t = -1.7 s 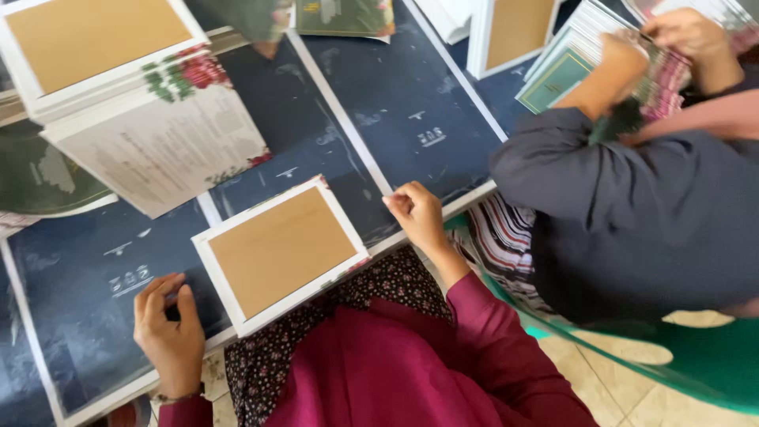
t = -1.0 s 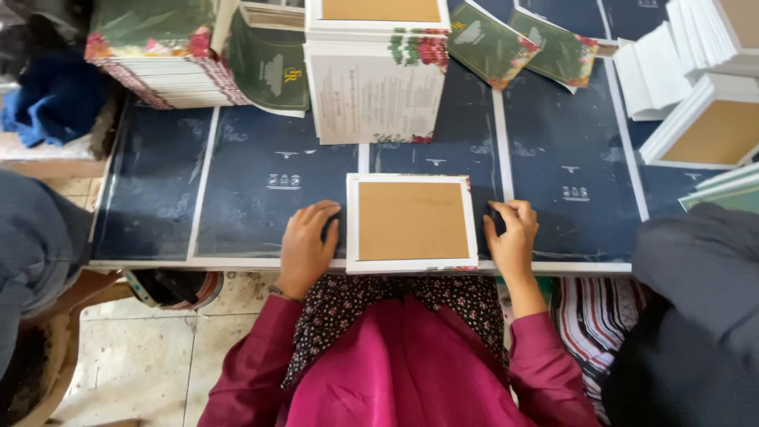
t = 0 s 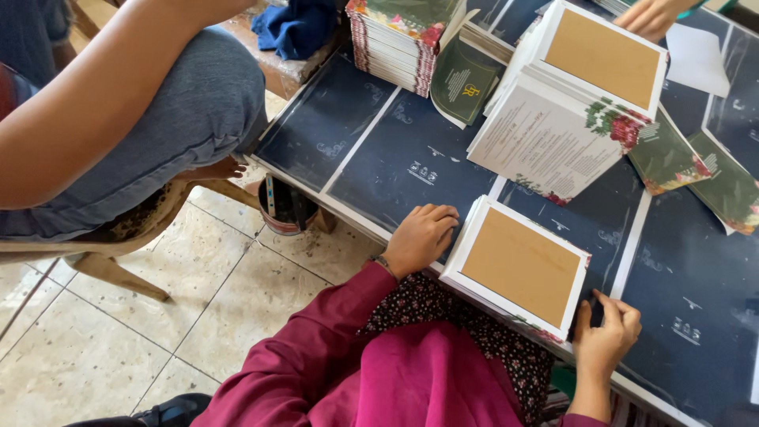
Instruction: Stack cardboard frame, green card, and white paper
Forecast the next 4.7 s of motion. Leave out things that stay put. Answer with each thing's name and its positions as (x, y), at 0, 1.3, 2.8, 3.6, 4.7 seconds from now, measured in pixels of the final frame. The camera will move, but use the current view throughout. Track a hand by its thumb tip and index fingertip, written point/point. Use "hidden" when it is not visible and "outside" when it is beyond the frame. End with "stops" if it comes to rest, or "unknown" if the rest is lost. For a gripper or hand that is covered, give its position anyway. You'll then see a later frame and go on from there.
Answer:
left hand: (451, 230)/(455, 226) (456, 229)/(465, 224) (456, 231)/(462, 227) (667, 394)/(728, 299) (460, 218)/(466, 215)
right hand: (588, 302)/(598, 290) (590, 299)/(601, 287) (586, 304)/(597, 295) (731, 418)/outside (588, 162)/(609, 143)

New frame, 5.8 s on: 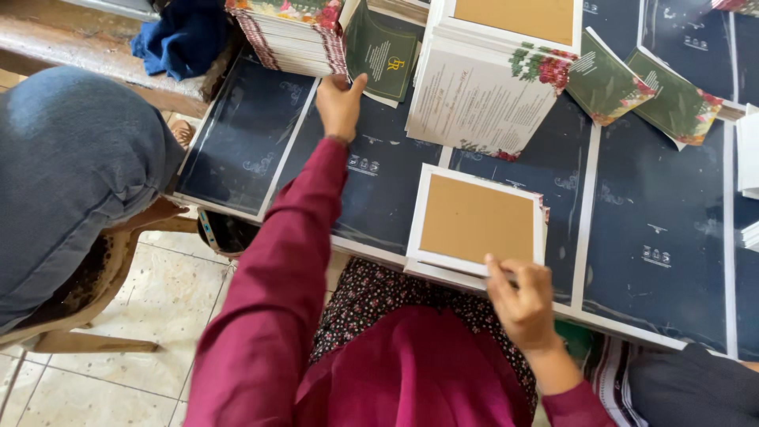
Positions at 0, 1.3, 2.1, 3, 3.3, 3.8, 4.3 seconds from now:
white-bordered cardboard frame: (478, 224) (480, 241) (480, 241) (480, 241) (480, 241) hidden hidden
green floral card with white back: (382, 62) (342, 149) (343, 147) (437, 181) (489, 200) (494, 229) (489, 234)
left hand: (365, 76)/(346, 80) (368, 205)/(367, 194) (342, 170)/(339, 171) unknown
right hand: (490, 271)/(488, 262) (419, 224)/(409, 213) (370, 210)/(366, 194) (430, 187)/(418, 187) (581, 203)/(535, 200) (537, 262)/(552, 251) (538, 264)/(554, 260)

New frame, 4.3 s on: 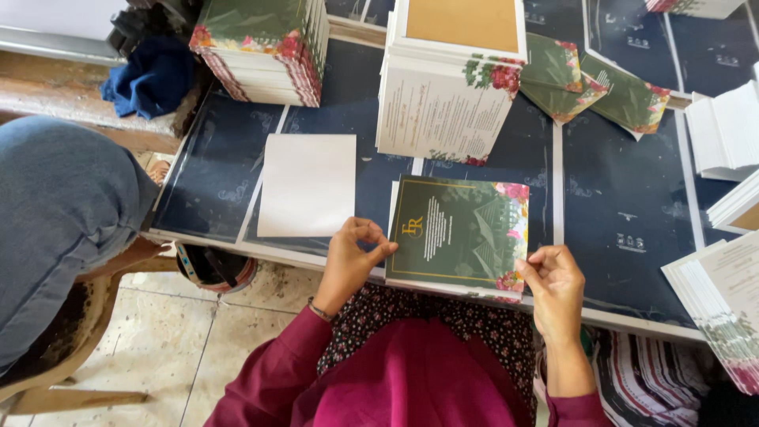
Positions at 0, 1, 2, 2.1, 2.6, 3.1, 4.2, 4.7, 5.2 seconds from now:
white-bordered cardboard frame: (461, 21) (461, 21) (461, 21) (461, 21) (461, 21) (461, 21) (461, 21) (461, 21) outside
green floral card with white back: (458, 234) (455, 235) (458, 234) (459, 236) (457, 240) (456, 241) (458, 246) (464, 250) (464, 250)
left hand: (396, 245)/(385, 245) (396, 250)/(385, 249) (399, 247)/(387, 249) (399, 248)/(387, 250) (401, 252)/(401, 231) (404, 245)/(402, 197) (406, 265)/(408, 195) (366, 239)/(365, 203) (295, 243)/(288, 214)
right hand: (517, 262)/(532, 256) (507, 273)/(513, 252) (516, 273)/(514, 252) (515, 275)/(512, 253) (515, 276)/(514, 236) (509, 277)/(513, 232) (512, 288)/(513, 249) (471, 117)/(479, 83) (480, 125)/(484, 113)

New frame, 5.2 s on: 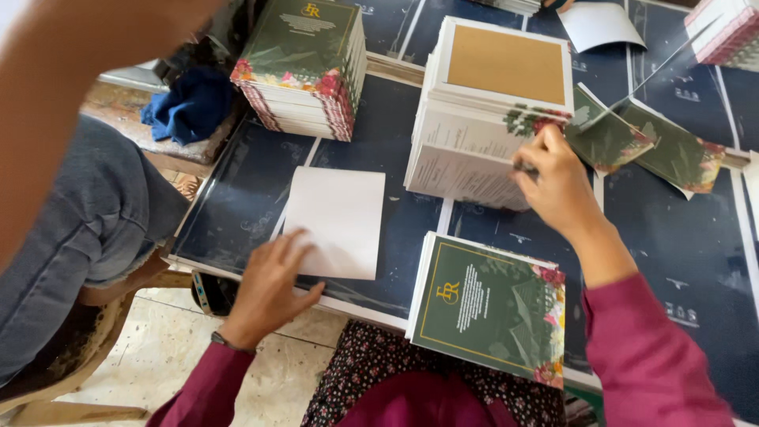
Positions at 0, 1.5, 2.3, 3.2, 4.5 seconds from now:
white-bordered cardboard frame: (505, 65) (483, 335) hidden hidden hidden
green floral card with white back: (333, 222) (531, 294) (517, 317) (516, 313) (518, 321)
left hand: (314, 285)/(310, 254) (431, 290)/(422, 286) (428, 320)/(421, 315) (421, 318)/(413, 317) (430, 293)/(437, 258)
right hand: (517, 178)/(522, 168) (574, 359)/(576, 337) (563, 362)/(577, 361) (551, 355)/(564, 356) (537, 233)/(545, 220)

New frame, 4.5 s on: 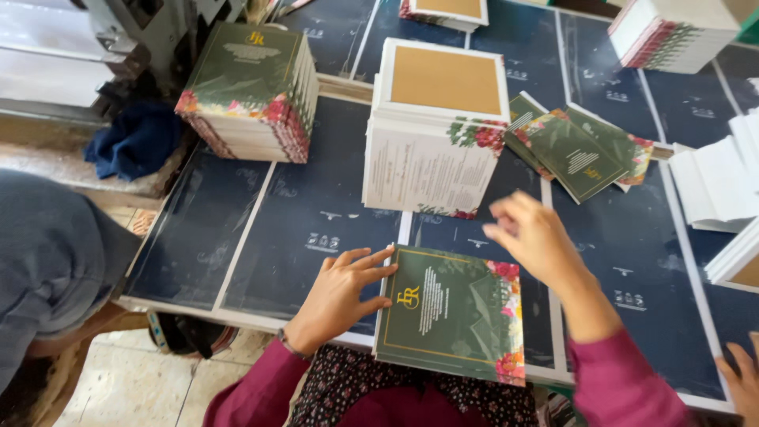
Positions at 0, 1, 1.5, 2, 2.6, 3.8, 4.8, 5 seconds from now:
white-bordered cardboard frame: (445, 79) (473, 279) (457, 311) (457, 311) (457, 311) (457, 311) hidden hidden
green floral card with white back: (524, 128) (524, 128) (524, 128) (524, 128) (556, 129) (479, 306) (457, 319) (458, 317)
left hand: (391, 305)/(396, 269) (374, 273)/(394, 262) (374, 292)/(382, 270) (331, 285)/(342, 274) (320, 280)/(333, 276) (255, 270)/(252, 255) (393, 331)/(400, 316) (394, 329)/(399, 314)
right hand: (489, 236)/(495, 223) (503, 321)/(508, 304) (557, 209)/(553, 205) (562, 180)/(564, 176) (544, 164)/(544, 164) (528, 341)/(525, 328) (541, 349)/(546, 342) (538, 346)/(548, 341)

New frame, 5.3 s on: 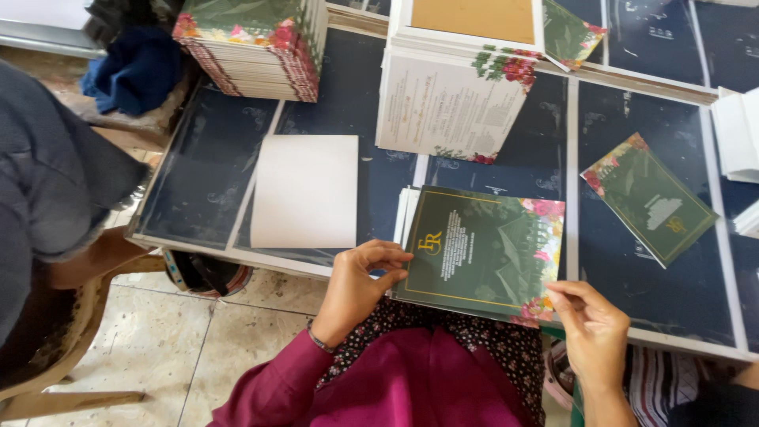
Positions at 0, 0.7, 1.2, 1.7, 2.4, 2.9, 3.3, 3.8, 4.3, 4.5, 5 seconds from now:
white-bordered cardboard frame: (472, 17) (472, 17) (472, 17) (472, 17) (472, 17) (480, 13) (487, 246) (497, 249) hidden hidden hidden
green floral card with white back: (480, 253) (476, 252) (466, 254) (462, 260) (470, 260) (470, 260) (470, 260) hidden hidden hidden hidden
green floral card with white back: (305, 191) (305, 191) (305, 191) (305, 191) (301, 193) (301, 182) (295, 120) (445, 290) (520, 231) (499, 245) (493, 255)
left hand: (407, 275)/(412, 259) (406, 276)/(406, 257) (402, 273)/(407, 234) (400, 265)/(409, 209) (275, 249)/(255, 211) (270, 234)/(262, 216) (227, 160)/(216, 163) (416, 226)/(407, 228) (427, 260)/(399, 226) (411, 271)/(408, 271) (415, 275)/(410, 272)
right hand: (551, 294)/(549, 287) (533, 292)/(536, 278) (533, 291)/(531, 261) (533, 296)/(530, 263) (468, 97)/(474, 69) (468, 116)/(478, 95) (500, 294)/(510, 291) (559, 263)/(589, 228) (593, 274)/(608, 270) (569, 286)/(579, 283) (554, 296)/(568, 293)

